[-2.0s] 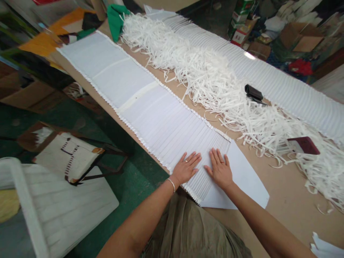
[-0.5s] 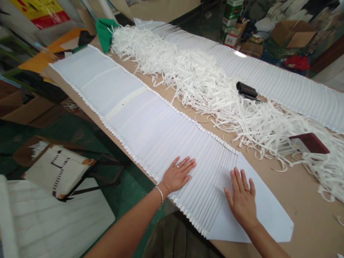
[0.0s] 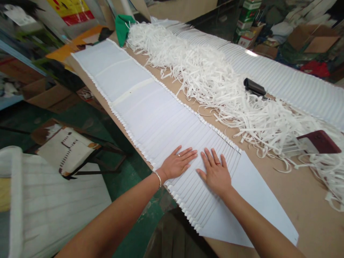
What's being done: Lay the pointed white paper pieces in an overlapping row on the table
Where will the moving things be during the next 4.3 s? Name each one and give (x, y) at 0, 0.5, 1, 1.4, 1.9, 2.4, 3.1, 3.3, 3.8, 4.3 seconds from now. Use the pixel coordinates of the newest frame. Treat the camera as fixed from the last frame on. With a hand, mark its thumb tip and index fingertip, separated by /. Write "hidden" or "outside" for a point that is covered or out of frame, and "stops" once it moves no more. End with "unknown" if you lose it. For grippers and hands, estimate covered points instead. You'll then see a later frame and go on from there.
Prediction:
row of overlapping pointed white paper pieces: (199, 168) (204, 174) (211, 179) (214, 180) (214, 179) (202, 171) (196, 171) (196, 171) (202, 169) (202, 169)
left hand: (190, 165)/(198, 156) (190, 166)/(199, 157) (191, 166)/(200, 157) (202, 178)/(209, 166) (201, 178)/(206, 164) (169, 172)/(172, 161) (162, 175)/(168, 166) (162, 176)/(168, 166) (173, 175)/(175, 166) (173, 174)/(175, 165)
right hand: (200, 168)/(203, 151) (224, 187)/(230, 170) (258, 213)/(269, 197) (230, 196)/(237, 177) (237, 197)/(247, 180) (220, 166)/(219, 154) (198, 140)/(196, 138) (197, 141)/(196, 138) (207, 137)/(204, 136) (206, 135)/(204, 134)

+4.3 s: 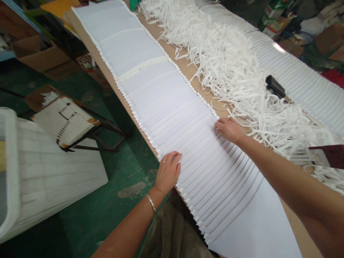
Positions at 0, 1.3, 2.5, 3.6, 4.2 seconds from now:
row of overlapping pointed white paper pieces: (210, 163) (211, 164) (210, 161) (229, 184) (235, 187)
left hand: (180, 165)/(182, 155) (195, 160)/(204, 153) (197, 169)/(206, 161) (234, 216)/(248, 205) (241, 227)/(256, 213)
right hand: (218, 130)/(216, 128) (205, 179)/(204, 162) (220, 180)/(230, 165) (240, 221)/(257, 203) (248, 231)/(268, 213)

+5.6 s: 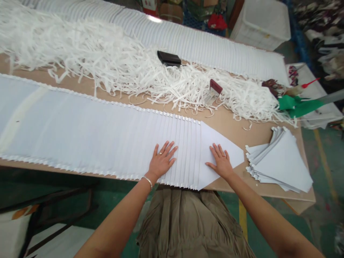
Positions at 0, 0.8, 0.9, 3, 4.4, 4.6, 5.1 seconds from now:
row of overlapping pointed white paper pieces: (169, 149) (187, 149) stops
stack of pointed white paper pieces: (282, 162) (287, 160) (288, 160) (335, 170) (337, 185) outside (332, 193)
left hand: (174, 158)/(177, 148) (282, 150)/(276, 143) (289, 148)/(279, 143) outside/(335, 169) (343, 192)/(337, 180) outside/(343, 183) (333, 191)/(329, 181)
right hand: (207, 162)/(211, 147) (307, 159)/(307, 159) (306, 158)/(304, 159) (343, 182)/(329, 165) outside/(339, 175) unknown

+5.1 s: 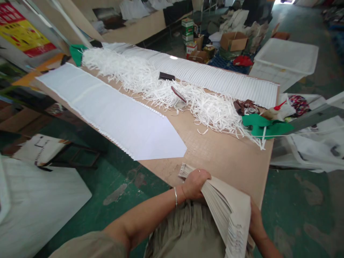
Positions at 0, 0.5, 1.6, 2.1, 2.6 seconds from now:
stack of pointed white paper pieces: (225, 208) (226, 175) (217, 174) (207, 168) (206, 169)
left hand: (209, 192)/(210, 181) (216, 177)/(211, 168) (203, 163)/(199, 159) (187, 161)/(181, 165) (174, 171)/(176, 177)
right hand: (239, 208)/(240, 194) (237, 191)/(238, 181) (226, 154)/(226, 145) (208, 138)/(209, 138) (205, 135)/(207, 136)

